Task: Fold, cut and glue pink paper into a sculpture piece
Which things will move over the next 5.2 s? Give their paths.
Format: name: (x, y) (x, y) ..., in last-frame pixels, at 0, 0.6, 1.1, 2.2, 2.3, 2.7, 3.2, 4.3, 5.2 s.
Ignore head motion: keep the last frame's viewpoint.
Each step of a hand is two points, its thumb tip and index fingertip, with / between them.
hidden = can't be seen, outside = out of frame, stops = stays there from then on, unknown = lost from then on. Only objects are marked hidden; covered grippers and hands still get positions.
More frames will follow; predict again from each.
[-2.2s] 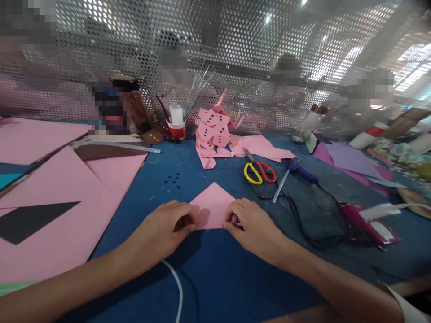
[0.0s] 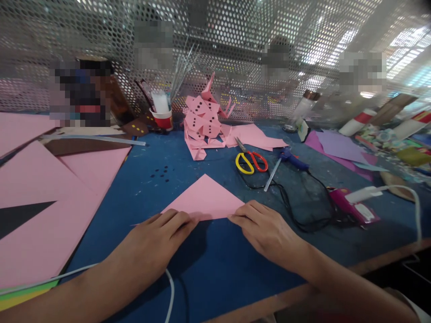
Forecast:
left hand: (163, 235)/(200, 220) (155, 240)/(192, 222) (176, 226)/(192, 221) (186, 218)/(185, 223) (186, 218)/(185, 223) (186, 213)/(182, 218) (184, 213)/(177, 216) (167, 216)/(162, 218) (161, 216)/(157, 221)
right hand: (241, 225)/(229, 221) (253, 224)/(243, 219) (238, 215)/(240, 216) (231, 219)/(233, 218) (231, 217)/(232, 217) (230, 211)/(234, 214) (232, 209)/(237, 209) (239, 206)/(239, 209) (244, 206)/(241, 208)

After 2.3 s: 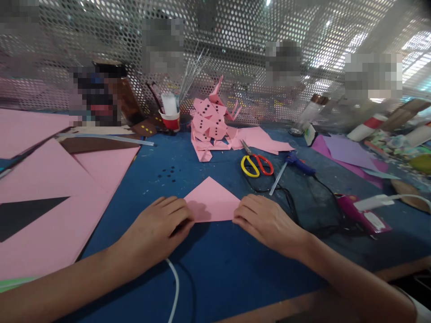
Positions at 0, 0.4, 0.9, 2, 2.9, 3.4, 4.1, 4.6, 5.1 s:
left hand: (191, 218)/(190, 224) (191, 214)/(187, 218) (190, 214)/(182, 216) (172, 216)/(167, 218) (167, 216)/(162, 220) (170, 217)/(161, 219) (171, 216)/(176, 222) (159, 221)/(176, 227) (162, 229)/(194, 218)
right hand: (235, 220)/(237, 219) (235, 213)/(238, 216) (237, 211)/(242, 212) (244, 209)/(243, 212) (249, 209)/(246, 211) (251, 209)/(247, 210) (255, 209)/(247, 212) (256, 209)/(246, 216) (250, 221)/(243, 221)

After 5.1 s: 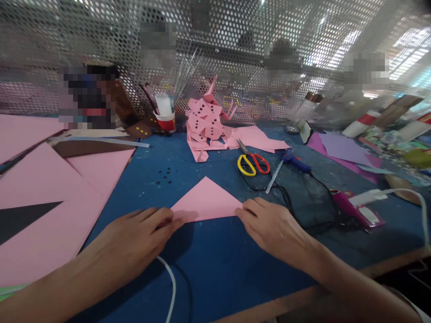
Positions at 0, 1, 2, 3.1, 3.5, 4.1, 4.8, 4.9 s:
left hand: (159, 230)/(191, 219) (174, 234)/(198, 220) (176, 238)/(204, 222) (170, 242)/(201, 220) (146, 244)/(181, 224) (121, 260)/(154, 236) (172, 222)/(181, 227) (173, 223)/(180, 229)
right hand: (247, 220)/(240, 220) (230, 227)/(224, 219) (215, 237)/(210, 218) (227, 234)/(222, 219) (240, 228)/(233, 218) (244, 227)/(235, 218) (249, 219)/(239, 222) (248, 219)/(237, 221)

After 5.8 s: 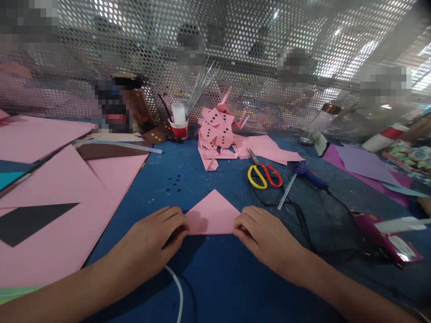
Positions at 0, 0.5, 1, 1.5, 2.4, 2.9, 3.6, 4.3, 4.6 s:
left hand: (184, 226)/(187, 235) (185, 227)/(185, 235) (182, 231)/(191, 234) (169, 247)/(194, 239) (197, 256)/(207, 237) (202, 254)/(220, 232) (204, 251)/(215, 236) (200, 249)/(222, 231) (199, 249)/(219, 232)
right hand: (237, 229)/(239, 233) (239, 226)/(245, 230) (245, 225)/(247, 228) (250, 224)/(248, 227) (257, 225)/(252, 228) (256, 226)/(253, 229) (223, 228)/(230, 223) (255, 226)/(248, 223) (268, 228)/(256, 222)

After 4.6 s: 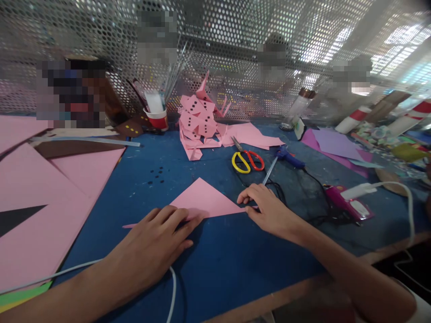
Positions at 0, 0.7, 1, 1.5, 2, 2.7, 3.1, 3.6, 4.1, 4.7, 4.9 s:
left hand: (187, 235)/(205, 217) (188, 235)/(205, 220) (189, 236)/(199, 222) (174, 241)/(186, 222) (147, 250)/(158, 232) (163, 228)/(172, 226) (168, 223)/(175, 226) (169, 220)/(172, 228) (170, 217)/(170, 224) (161, 237)/(193, 222) (162, 236)/(192, 224)
right hand: (252, 208)/(240, 204) (224, 220)/(210, 218) (224, 220)/(211, 218) (226, 220)/(212, 219) (228, 220)/(212, 219) (220, 219)/(214, 218) (219, 217)/(214, 217) (218, 218)/(218, 220) (219, 209)/(222, 210) (220, 208)/(222, 209) (222, 208)/(222, 209)

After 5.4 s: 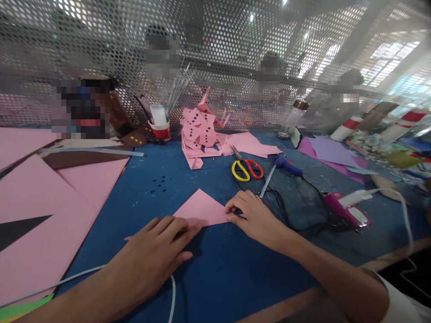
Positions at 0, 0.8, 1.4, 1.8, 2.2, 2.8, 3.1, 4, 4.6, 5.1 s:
left hand: (185, 247)/(204, 227) (186, 246)/(205, 227) (189, 246)/(203, 228) (187, 249)/(197, 230) (179, 255)/(189, 232) (155, 259)/(168, 237) (143, 263)/(153, 239) (187, 252)/(200, 230) (185, 251)/(198, 231) (183, 249)/(200, 232)
right hand: (228, 215)/(228, 215) (253, 211)/(246, 209) (213, 241)/(208, 226) (213, 248)/(208, 226) (210, 250)/(204, 227) (212, 247)/(204, 227) (213, 245)/(205, 228) (216, 242)/(210, 229) (232, 229)/(229, 230) (231, 221)/(232, 222)

